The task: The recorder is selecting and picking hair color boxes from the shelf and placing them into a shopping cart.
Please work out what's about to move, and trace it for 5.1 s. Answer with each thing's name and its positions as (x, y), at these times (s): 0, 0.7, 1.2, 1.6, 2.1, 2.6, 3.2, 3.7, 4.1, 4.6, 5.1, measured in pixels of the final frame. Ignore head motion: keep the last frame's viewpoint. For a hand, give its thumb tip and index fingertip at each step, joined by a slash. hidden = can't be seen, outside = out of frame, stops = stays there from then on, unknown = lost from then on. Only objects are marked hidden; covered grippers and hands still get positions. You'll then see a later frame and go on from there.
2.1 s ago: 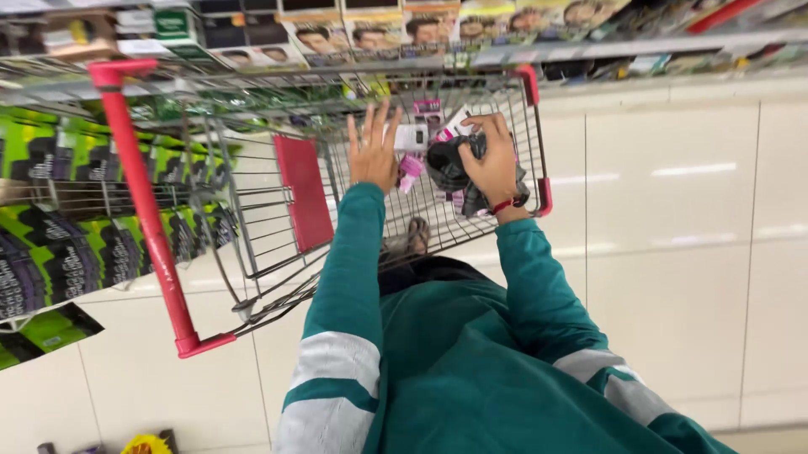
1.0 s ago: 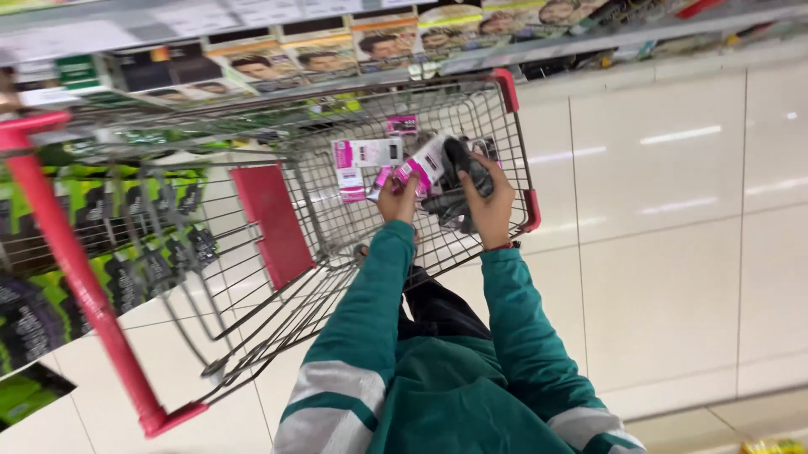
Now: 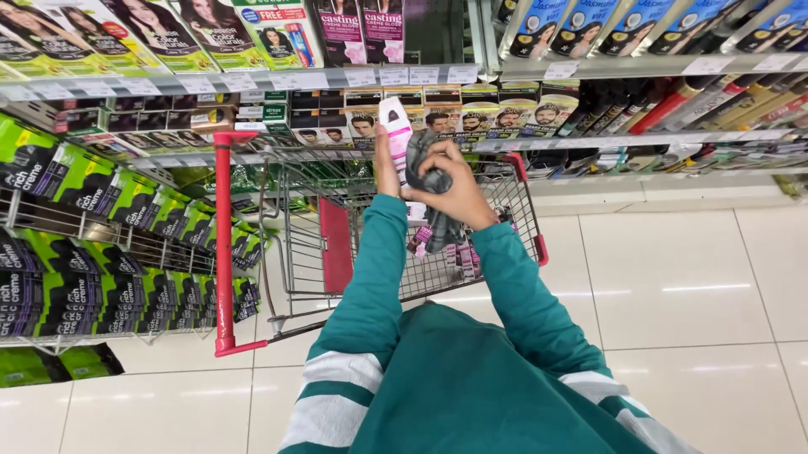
dark grey checked cloth: (429, 177) (476, 173) (478, 165) (477, 113) (462, 86) (467, 74) (460, 68) (454, 68) (451, 72) (449, 66) (495, 257)
pink and white hair color box: (395, 136) (419, 128) (460, 71) (469, 13) outside outside outside hidden hidden hidden hidden
left hand: (379, 131)/(381, 123) (400, 128)/(414, 123) (454, 82)/(435, 55) (413, 79)/(383, 46) (393, 103)/(380, 52) (391, 101)/(382, 52) (389, 97)/(379, 48) (388, 99)/(378, 49) (386, 99)/(374, 50) (389, 101)/(365, 49) (453, 255)/(445, 221)
right hand: (407, 197)/(424, 178) (455, 178)/(452, 128) (471, 113)/(467, 91) (472, 46)/outside outside outside outside outside outside (461, 22)/(471, 19) (493, 226)/(515, 214)

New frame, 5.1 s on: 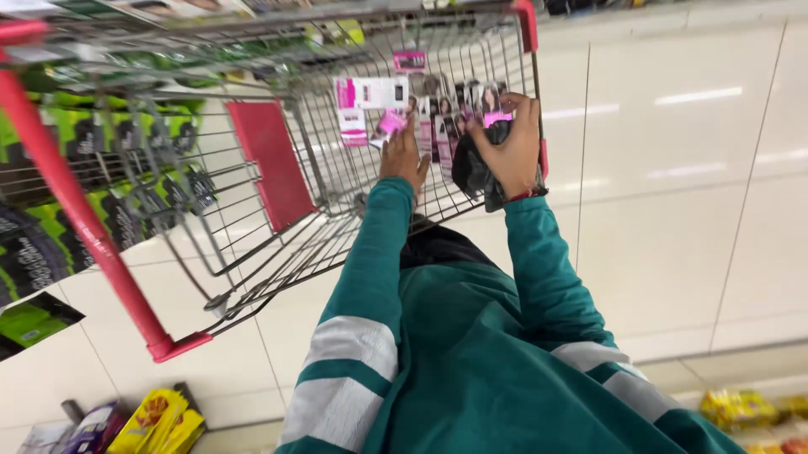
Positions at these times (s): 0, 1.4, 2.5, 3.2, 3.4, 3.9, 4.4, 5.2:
dark grey checked cloth: (477, 166) (439, 165) (451, 165) (445, 109) (428, 108) (469, 152) (555, 55) outside
pink and white hair color box: (443, 130) (416, 92) (384, 43) (391, 59) (394, 67) outside outside outside
left hand: (427, 157)/(410, 115) (394, 117)/(419, 114) (333, 52)/(370, 21) (369, 64)/(415, 43) (382, 64)/(421, 49) (359, 3)/outside outside outside
right hand: (471, 124)/(501, 103) (414, 142)/(408, 120) (405, 175)/(413, 86) (455, 104)/(468, 8) (400, 130)/(414, 53) (442, 86)/(464, 57) outside outside

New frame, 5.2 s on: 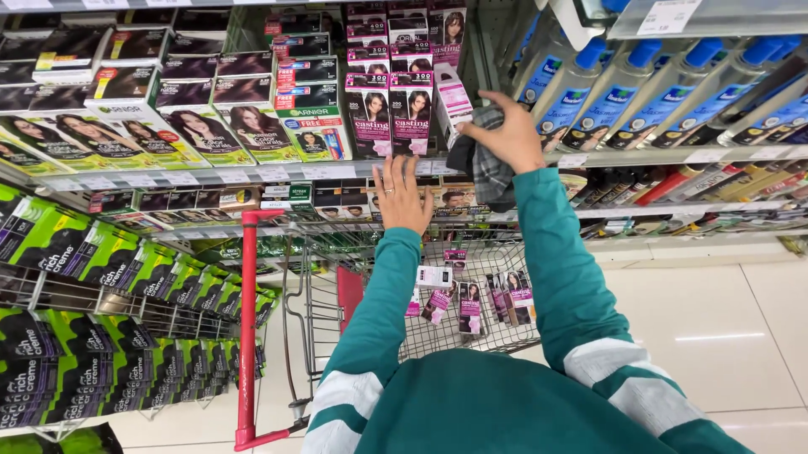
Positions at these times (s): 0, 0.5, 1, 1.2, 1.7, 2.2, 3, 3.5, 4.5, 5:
dark grey checked cloth: (486, 164) (458, 191) (440, 216) (443, 209) (443, 202) (444, 207) (436, 209) (436, 215) (433, 223) (451, 325)
pink and white hair color box: (453, 107) (454, 93) (448, 112) (442, 108) (449, 105) (457, 94) (441, 78) (439, 70) (421, 109) (421, 109)
left hand: (426, 188)/(412, 158) (452, 183)/(434, 151) (436, 210)/(428, 185) (432, 201)/(422, 177) (427, 199)/(415, 176) (426, 199)/(414, 179) (424, 204)/(411, 176) (422, 209)/(408, 184) (416, 234)/(413, 209) (437, 319)/(439, 310)
right hand: (463, 126)/(484, 96) (463, 118)/(464, 128) (449, 106)/(465, 112) (445, 108)/(463, 109) (450, 113)/(469, 112) (437, 120)/(475, 90) (431, 112)/(454, 93) (431, 110)/(449, 96) (452, 204)/(450, 198) (458, 325)/(463, 294)

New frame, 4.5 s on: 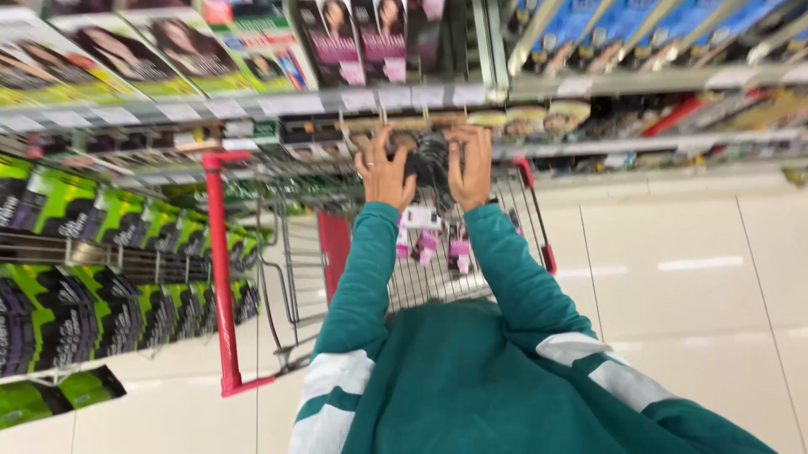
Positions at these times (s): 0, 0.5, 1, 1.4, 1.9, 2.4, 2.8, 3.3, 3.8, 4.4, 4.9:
dark grey checked cloth: (432, 164) (450, 268) (457, 278) (459, 282) (469, 280) (432, 259) (413, 228) (398, 221) (372, 225) (386, 210) (388, 202)
pink and white hair color box: (460, 250) (460, 250) (460, 250) (459, 247) (456, 256) (413, 227) (384, 219) (378, 205) (325, 180) (360, 173) (367, 155)
left hand: (413, 176)/(409, 148) (435, 261)/(437, 252) (437, 276)/(431, 273) (448, 280)/(441, 276) (454, 278)/(454, 286) (401, 237)/(418, 237) (374, 200)/(402, 200) (379, 192)/(413, 190) (330, 179)/(353, 170) (351, 177)/(369, 157) (342, 165)/(373, 152)
right hand: (453, 142)/(451, 135) (457, 268)/(462, 237) (460, 275)/(477, 253) (460, 277)/(473, 257) (472, 275)/(476, 264) (431, 269)/(436, 230) (397, 213)/(404, 169) (375, 217)/(387, 173) (357, 236)/(357, 186) (367, 210)/(367, 168) (368, 197)/(374, 157)

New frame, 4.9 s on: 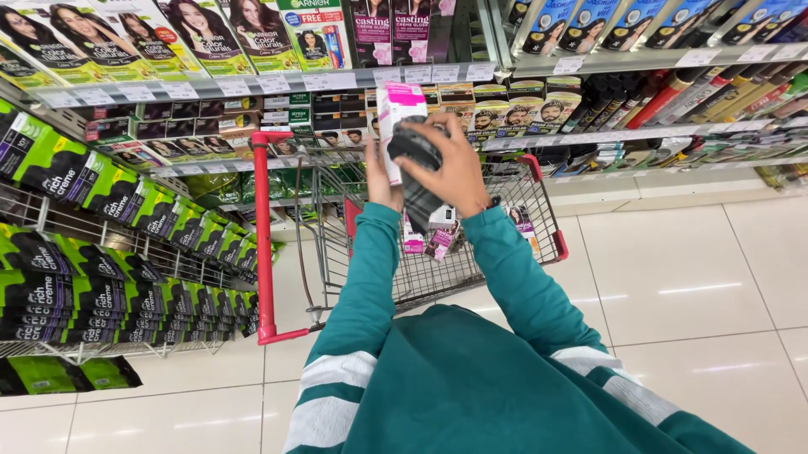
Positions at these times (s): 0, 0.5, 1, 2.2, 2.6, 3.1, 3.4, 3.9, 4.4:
dark grey checked cloth: (417, 170) (472, 173) (507, 168) (477, 105) (476, 106) (475, 115) (483, 224) (498, 283) (499, 272)
pink and white hair color box: (401, 124) (424, 119) (517, 45) (464, 23) (463, 17) hidden hidden hidden hidden
left hand: (368, 143)/(396, 133) (423, 129)/(388, 102) (512, 81)/(467, 39) (427, 109)/(424, 60) (431, 110)/(427, 61) (434, 117)/(427, 67) (445, 202)/(444, 165) (478, 265)/(476, 258) (484, 261)/(477, 251)
right hand: (399, 165)/(406, 128) (470, 133)/(475, 130) (499, 121)/(522, 78) (453, 29)/(473, 16) (451, 22)/(469, 17) (481, 79)/(489, 85) (490, 195)/(500, 189) (505, 279)/(531, 268) (497, 272)/(516, 260)

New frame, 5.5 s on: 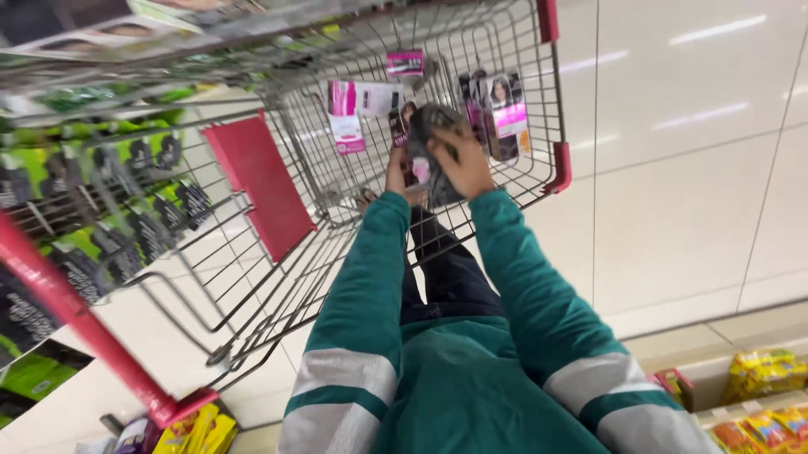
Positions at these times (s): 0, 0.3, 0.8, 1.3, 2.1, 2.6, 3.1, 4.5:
dark grey checked cloth: (438, 149) (402, 139) (423, 168) (436, 168) outside (417, 12) (390, 15) (375, 29)
pink and white hair color box: (409, 141) (374, 128) (348, 210) (198, 101) hidden hidden hidden hidden
left hand: (401, 148)/(410, 147) (359, 144)/(375, 122) (331, 163)/(309, 108) (187, 64)/outside unknown
right hand: (432, 143)/(433, 127) (388, 192)/(375, 165) (419, 96)/(400, 81) (419, 105)/(432, 77) outside outside outside outside

